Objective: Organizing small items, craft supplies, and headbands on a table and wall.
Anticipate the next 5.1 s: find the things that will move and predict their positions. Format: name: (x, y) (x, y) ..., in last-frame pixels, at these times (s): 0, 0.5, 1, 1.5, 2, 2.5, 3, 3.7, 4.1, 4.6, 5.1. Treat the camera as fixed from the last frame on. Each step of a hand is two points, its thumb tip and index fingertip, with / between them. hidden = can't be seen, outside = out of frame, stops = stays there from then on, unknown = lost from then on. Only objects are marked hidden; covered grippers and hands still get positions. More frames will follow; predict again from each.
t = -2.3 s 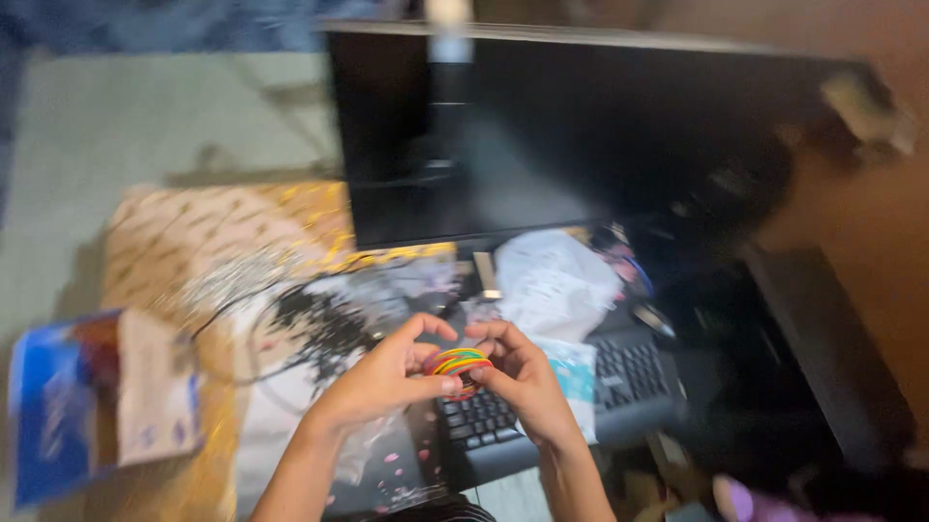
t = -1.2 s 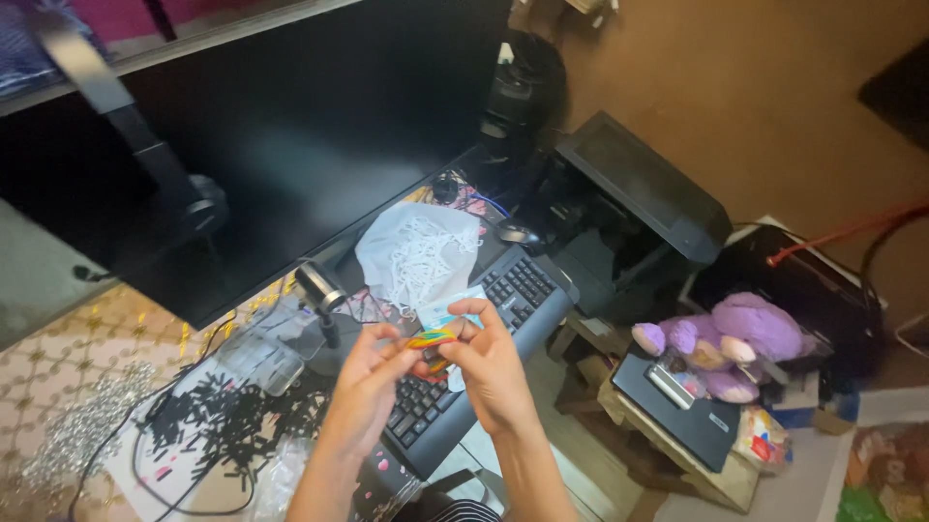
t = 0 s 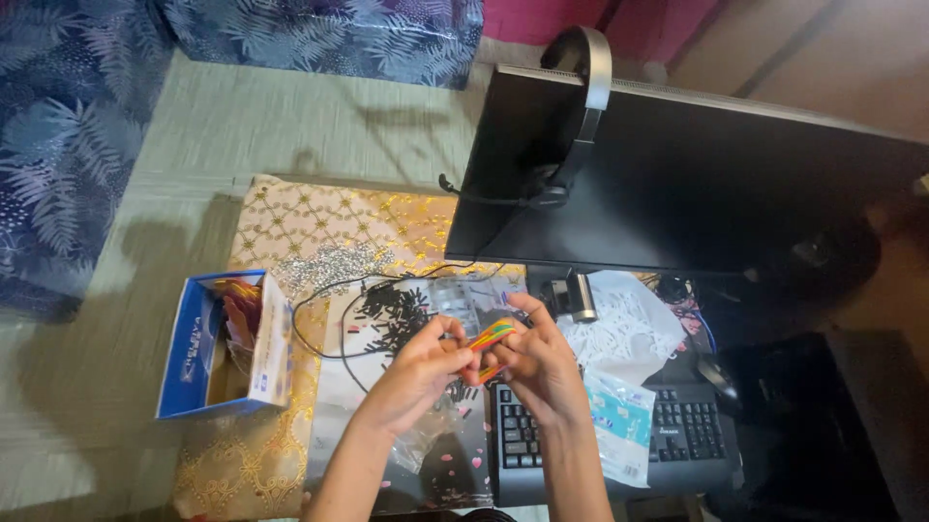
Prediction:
bunch of colorful hair ties: (491, 348) (407, 348) outside hidden hidden hidden hidden hidden hidden hidden hidden
left hand: (466, 352)/(464, 341) (388, 342)/(380, 327) outside unknown
right hand: (513, 339)/(512, 302) (421, 343)/(430, 306) outside unknown

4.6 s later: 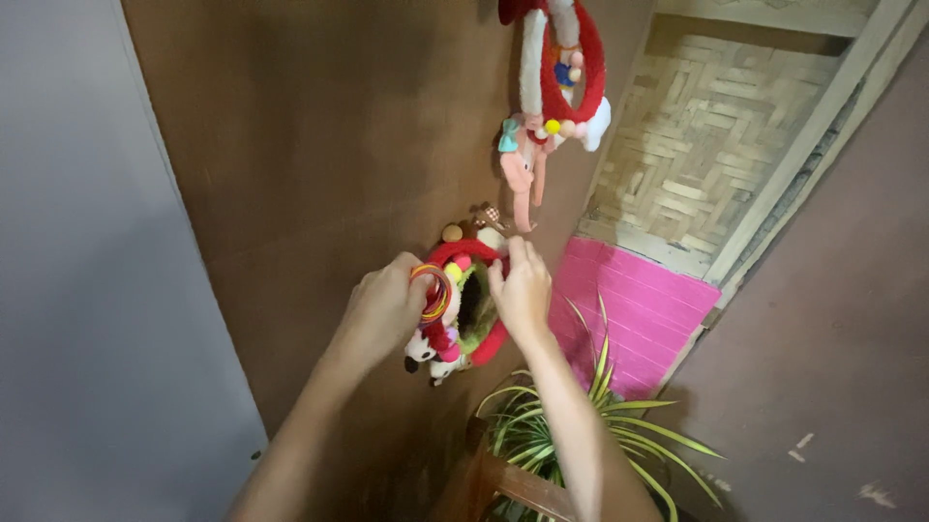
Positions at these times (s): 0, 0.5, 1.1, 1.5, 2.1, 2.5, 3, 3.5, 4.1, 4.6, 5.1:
bunch of colorful hair ties: (430, 293) (433, 285) (450, 234) (505, 214) (514, 174) (518, 154) hidden hidden (511, 143) (506, 159) (515, 151)
pink bunny headband with teal bow: (521, 167) (521, 167) (512, 160) (554, 194) (560, 207) (566, 191) (557, 175) (551, 178) (551, 208) (547, 225) (539, 214)
red fuzzy headband with pompoms: (464, 302) (453, 320) stops
left hand: (428, 273)/(420, 273) (436, 267)/(427, 275) (457, 238)/(442, 247) (499, 211)/(497, 223) (489, 164)/(486, 166) (489, 159)/(482, 167) (481, 173)/(477, 172) (489, 186)/(487, 197) (491, 182)/(475, 185) (482, 176)/(472, 176) (467, 174)/(461, 185)
right hand: (497, 262)/(505, 254) (512, 219)/(538, 204) (513, 195)/(517, 188) (553, 215)/(544, 209) (550, 234)/(541, 234) (545, 218)/(543, 209) (498, 180)/(502, 180) (501, 190)/(504, 186) (530, 240)/(530, 232) (537, 263)/(534, 244) (531, 249)/(524, 229)

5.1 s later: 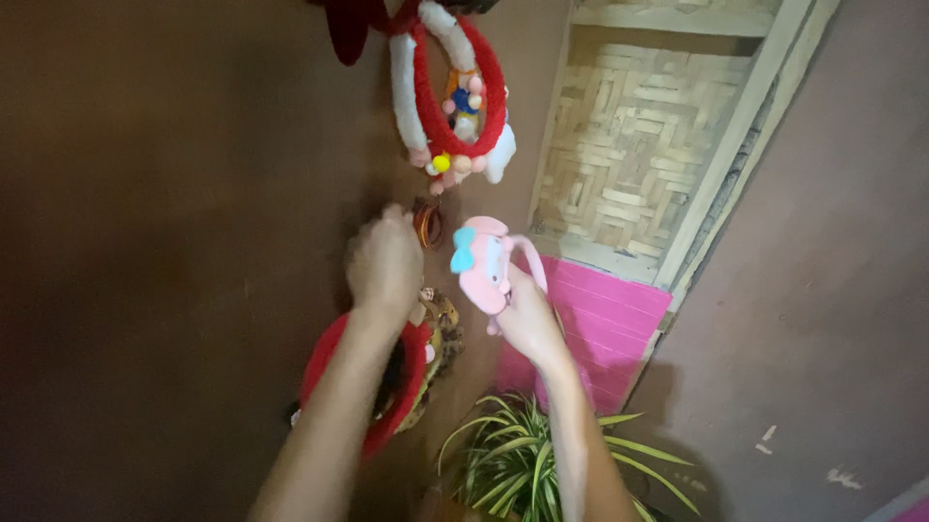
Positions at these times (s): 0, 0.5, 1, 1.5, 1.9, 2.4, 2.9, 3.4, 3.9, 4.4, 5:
pink bunny headband with teal bow: (489, 265) (440, 256) (432, 212) (422, 211) (430, 234) hidden hidden hidden hidden hidden hidden
left hand: (406, 220)/(401, 230) (421, 201)/(411, 192) (423, 222)/(411, 198) (423, 239)/(428, 203) (507, 330)/(513, 277) outside outside unknown
right hand: (488, 296)/(478, 273) (423, 279)/(437, 244) (401, 239)/(406, 216) (447, 279)/(459, 244) (540, 335)/(559, 301) outside outside unknown

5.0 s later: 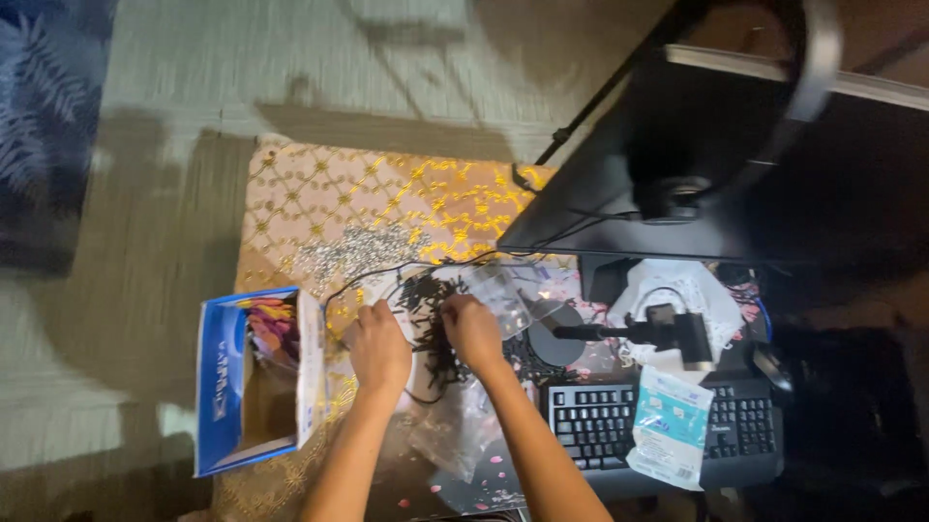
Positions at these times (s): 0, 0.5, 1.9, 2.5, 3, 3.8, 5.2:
black headset cable: (356, 290) (328, 309) (348, 292) (361, 256) (365, 263) (389, 253) (372, 280)
pile of small black tube pieces: (433, 326) (409, 418) stops
left hand: (399, 325)/(385, 308) (392, 331)/(392, 316) (343, 302)/(341, 258) (347, 248)/(345, 237) (306, 201)/(312, 179) (363, 274)/(368, 274) (360, 231)/(401, 189)
right hand: (445, 315)/(446, 309) (420, 368)/(431, 357) (424, 289)/(423, 284) (425, 291)/(423, 290) (424, 308)/(414, 302) (425, 253)/(407, 237) (403, 325)/(385, 326)

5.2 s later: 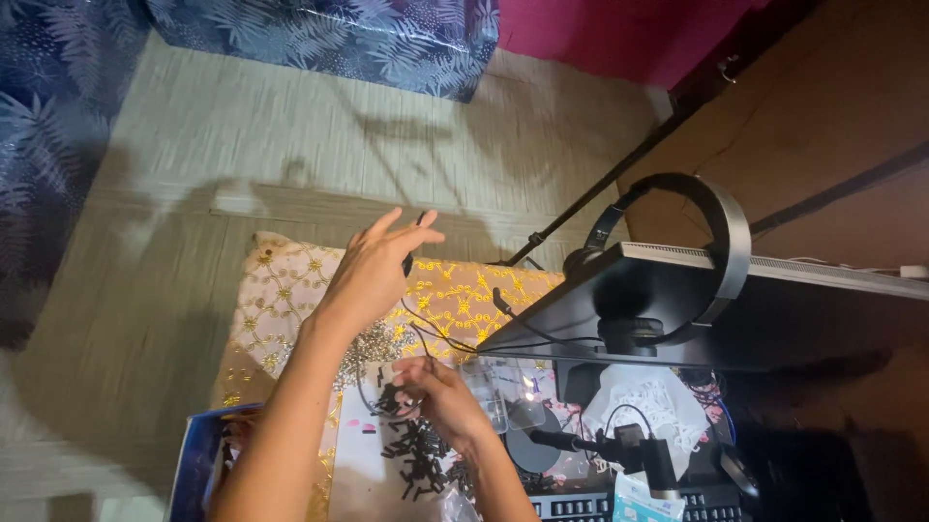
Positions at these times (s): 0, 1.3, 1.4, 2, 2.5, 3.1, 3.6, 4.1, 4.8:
black headset cable: (411, 312) (451, 294) (442, 293) (464, 313) (487, 344) (444, 233) stops
left hand: (396, 270)/(435, 234) (413, 292)/(416, 292) (416, 296)/(408, 286) (372, 250)/(373, 262) (396, 294)/(391, 260) (445, 342)/(453, 327) (480, 311)/(468, 286) (485, 319)/(469, 292) (491, 414)/(497, 402)
right hand: (423, 364)/(405, 365) (454, 278)/(439, 277) (445, 288)/(432, 286) (459, 314)/(441, 326) (467, 319)/(454, 307) (459, 387)/(448, 379) (553, 349)/(586, 340) (574, 330)/(604, 323) (561, 391)/(574, 399)

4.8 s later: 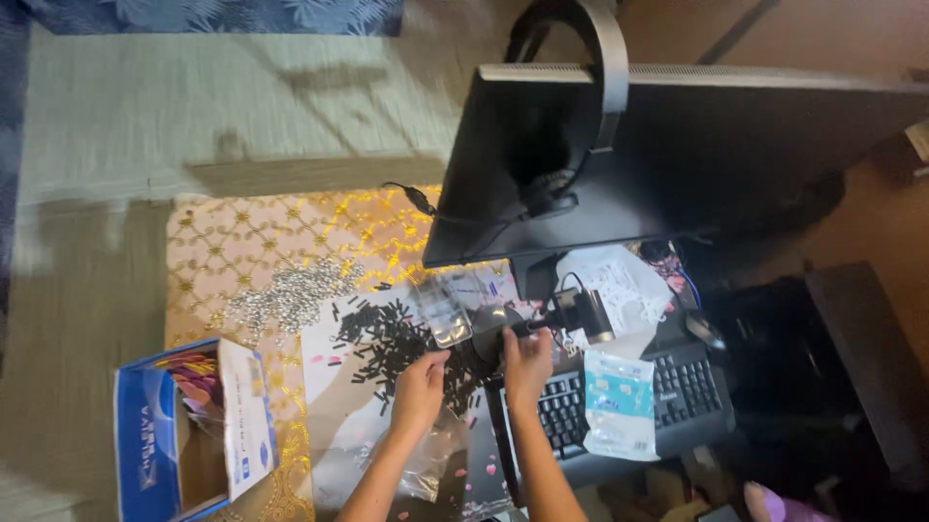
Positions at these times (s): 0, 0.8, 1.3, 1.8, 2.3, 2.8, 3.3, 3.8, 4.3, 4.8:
blue cardboard box of craft supplies: (193, 428) (193, 428) (193, 428) (193, 428) (193, 428) (193, 428) (193, 428) outside (216, 491) outside
clear plastic bag: (424, 464) (424, 464) (316, 469) (250, 471) (255, 505) stops
pile of small black tube pieces: (399, 348) (399, 348) (399, 348) (324, 349) (350, 351) (329, 368) (235, 440) stops
left hand: (440, 364)/(445, 352) (375, 418)/(357, 378) (308, 442)/(287, 410) (219, 464)/(214, 438) (325, 434)/(322, 388) (325, 431)/(322, 384) outside/(61, 512) outside (158, 506)/(188, 411) (364, 502)/(423, 454)
right hand: (508, 331)/(521, 337) (454, 362)/(466, 356) (366, 415)/(343, 384) (301, 417)/(302, 365) (376, 400)/(370, 365) (383, 417)/(394, 375) (58, 451)/(126, 384) (123, 436)/(130, 407) (305, 433)/(337, 374) (516, 511)/(517, 495)

